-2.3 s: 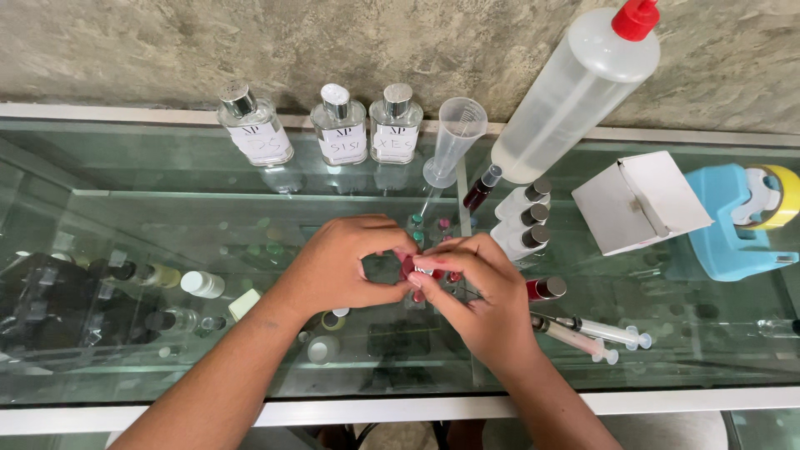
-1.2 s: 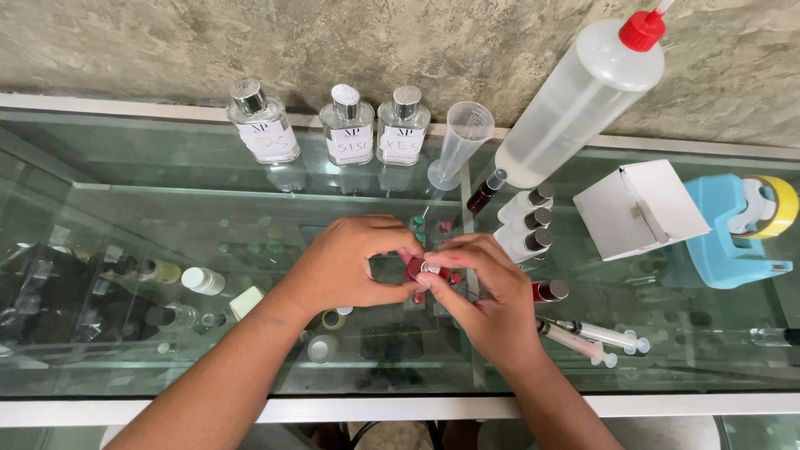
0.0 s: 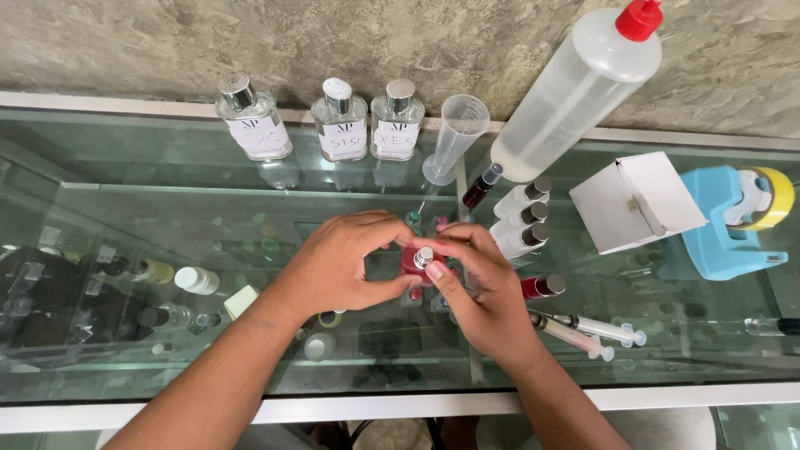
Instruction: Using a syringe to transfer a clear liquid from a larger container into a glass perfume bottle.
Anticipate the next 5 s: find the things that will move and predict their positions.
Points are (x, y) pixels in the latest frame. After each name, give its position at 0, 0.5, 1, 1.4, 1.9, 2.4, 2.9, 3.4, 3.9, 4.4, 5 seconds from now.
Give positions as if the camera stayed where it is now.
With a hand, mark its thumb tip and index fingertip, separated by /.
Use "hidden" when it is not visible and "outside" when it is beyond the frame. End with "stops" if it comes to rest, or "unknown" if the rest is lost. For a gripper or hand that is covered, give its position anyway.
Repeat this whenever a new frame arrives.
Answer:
small red perfume bottle: (416, 264) (424, 296) (417, 282) (418, 259) (431, 295) (420, 294) (417, 251) (405, 245) (399, 239) (408, 258) (403, 258)
small silver bottle cap: hidden hidden hidden hidden hidden hidden hidden hidden (360, 312) (429, 252) (418, 252)
left hand: (411, 280)/(410, 253) (416, 292)/(440, 268) (419, 279)/(431, 275) (421, 281)/(415, 248) (429, 291)/(446, 278) (425, 286)/(441, 282) (421, 275)/(419, 243) (412, 263)/(404, 236) (399, 256)/(398, 231) (413, 280)/(413, 250) (409, 281)/(403, 250)
right hand: (433, 264)/(420, 242) (454, 283)/(406, 248) (448, 265)/(415, 258) (443, 249)/(418, 237) (454, 269)/(416, 252) (451, 266)/(420, 265) (446, 243)/(422, 225) (387, 320)/(381, 317) (357, 336)/(357, 319) (429, 255)/(434, 251) (420, 261)/(418, 259)

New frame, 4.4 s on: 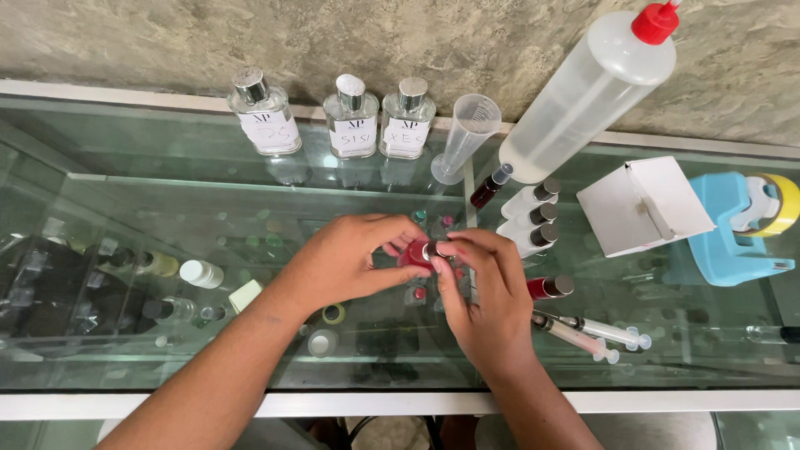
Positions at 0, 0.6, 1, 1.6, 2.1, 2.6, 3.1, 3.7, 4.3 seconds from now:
small red perfume bottle: (418, 256) (414, 256) (415, 258) (425, 259) (444, 253) (499, 261) (523, 265) stops
small silver bottle cap: (440, 250) (428, 250) (428, 252) (434, 252) (458, 246) (518, 257) (546, 258) stops
pink-tinted syringe with needle: (576, 339) (576, 339) (576, 339) (576, 339) (576, 339) (576, 339) (576, 339) (576, 339) (592, 346)
left hand: (423, 278)/(423, 249) (418, 279)/(413, 248) (418, 282)/(415, 250) (414, 276)/(423, 249) (441, 272)/(446, 250) (503, 281)/(510, 259) (531, 287)/(526, 266) (479, 290)/(480, 279) (490, 321)/(479, 321)
right hand: (441, 253)/(445, 249) (430, 260)/(429, 257) (428, 260)/(431, 263) (481, 368)/(476, 352) (490, 369)/(484, 365) (501, 366)/(497, 362) (504, 367)/(496, 364) (505, 365)/(499, 363) (656, 337)/(644, 318)

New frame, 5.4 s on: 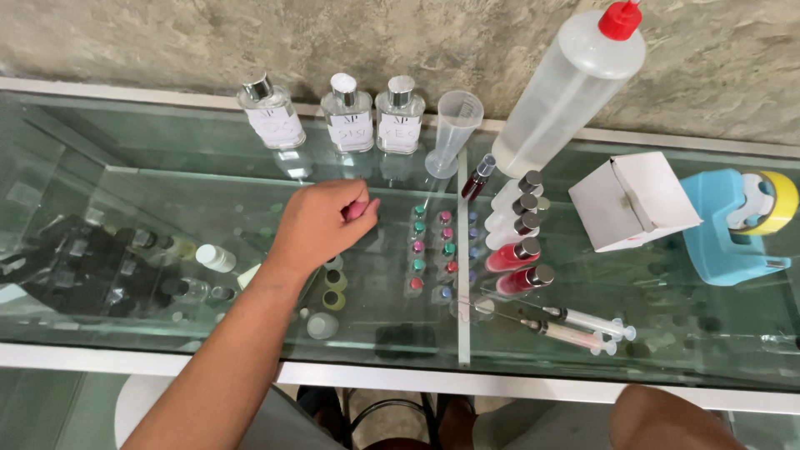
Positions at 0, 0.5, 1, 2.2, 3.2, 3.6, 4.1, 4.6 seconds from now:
clear glass perfume bottle with white label: (274, 121) (274, 121) (275, 121) (309, 169) (365, 225) (381, 242) stops
silver spray cap with dip tube: (256, 86) (256, 86) (259, 85) (296, 139) (363, 204) (381, 223) (387, 237) (385, 237)
clear syringe with long needle: (592, 323) (592, 323) (592, 323) (587, 320) (670, 333) (625, 321) (434, 250) (439, 245)
left hand: (374, 205)/(346, 217) (267, 136)/(243, 110) (270, 121)/(252, 86) (305, 175)/(297, 148) (360, 237)/(353, 200) (373, 257)/(368, 219) (377, 270)/(376, 228) (387, 255)/(392, 208)

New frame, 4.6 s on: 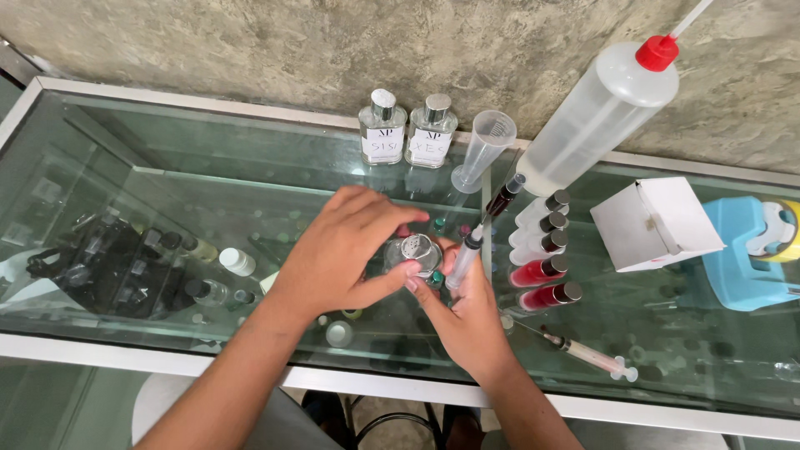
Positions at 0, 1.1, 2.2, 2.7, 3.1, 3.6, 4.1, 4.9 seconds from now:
clear syringe with long needle: (464, 259) (481, 260) (445, 283) stops
left hand: (418, 267)/(423, 221) (401, 257)/(430, 237) (403, 255)/(432, 226) (417, 271)/(417, 237) (441, 248)/(429, 233) (407, 249)/(449, 239) (442, 254)/(427, 231) (435, 263)/(428, 244)
right hand: (415, 278)/(443, 276) (482, 284)/(475, 273) (412, 282)/(425, 247) (418, 276)/(430, 242) (424, 280)/(431, 250) (413, 278)/(426, 247) (422, 278)/(432, 247) (418, 271)/(425, 251)

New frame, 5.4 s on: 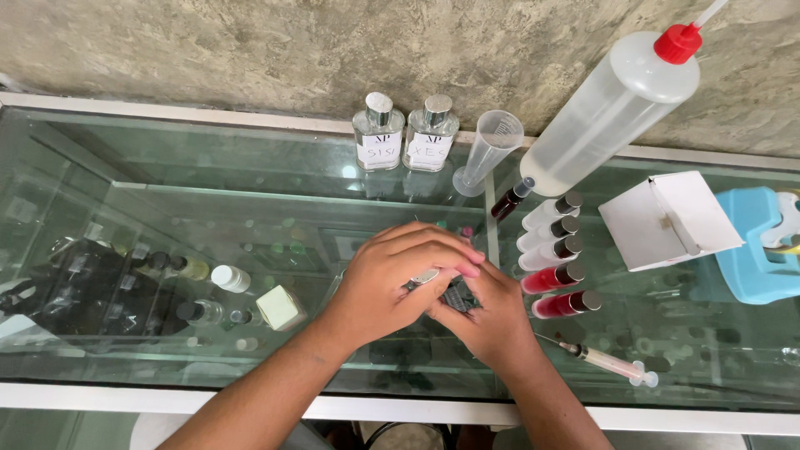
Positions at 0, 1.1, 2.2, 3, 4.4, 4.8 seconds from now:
silver spray cap with dip tube: (425, 275) (423, 268) (422, 275) (423, 266) (258, 220) (283, 248)
left hand: (458, 266)/(474, 271) (457, 262)/(468, 266) (452, 262)/(471, 269) (444, 272)/(437, 254) (249, 230)/(251, 195) (292, 269)/(285, 228)
right hand: (431, 284)/(438, 276) (434, 285)/(437, 271) (430, 286)/(437, 269) (426, 288)/(434, 263) (420, 298)/(428, 255) (421, 300)/(429, 256)

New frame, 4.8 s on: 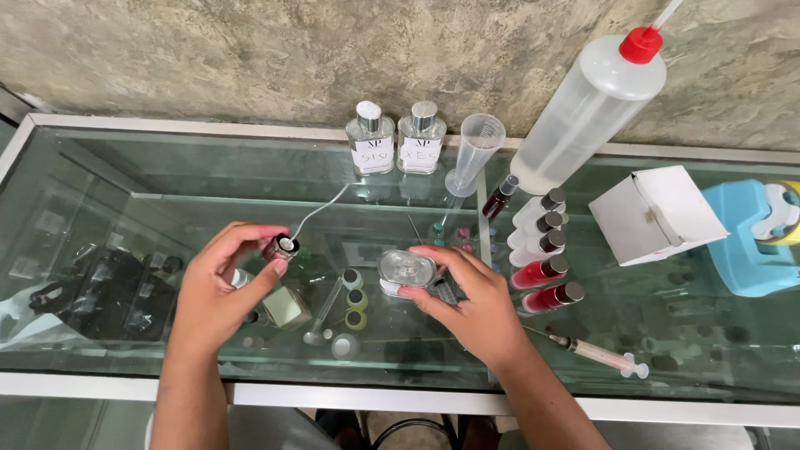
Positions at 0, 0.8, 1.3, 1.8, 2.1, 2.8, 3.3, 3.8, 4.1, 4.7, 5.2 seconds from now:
clear glass perfume bottle with white label: (406, 273) (407, 272) (405, 273) (396, 279) (388, 280) (389, 282) (386, 291) (383, 330) (385, 330) (385, 328) (386, 320)
silver spray cap with dip tube: (281, 247) (294, 263) stops
clear syringe with long needle: (445, 294) (445, 294) (445, 294) (441, 311) (441, 312) (480, 160) (494, 166) (450, 185) (459, 178) (460, 175) (411, 210)
left hand: (290, 267)/(283, 228) (270, 261)/(256, 229) (389, 302)/(381, 230) (383, 294)/(393, 256) (375, 294)/(384, 257) (380, 302)/(385, 262) (375, 312)/(385, 276) (375, 342)/(382, 304) (382, 336)/(388, 306) (384, 333)/(390, 305) (380, 324)/(390, 291)
right hand: (410, 293)/(416, 251) (410, 294)/(416, 252) (405, 295)/(412, 252) (475, 358)/(437, 332) (457, 358)/(438, 333) (515, 129)/(480, 110) (535, 130)/(514, 117) (471, 147)/(459, 138) (486, 137)/(473, 131) (484, 137)/(469, 130) (425, 173)/(417, 173)

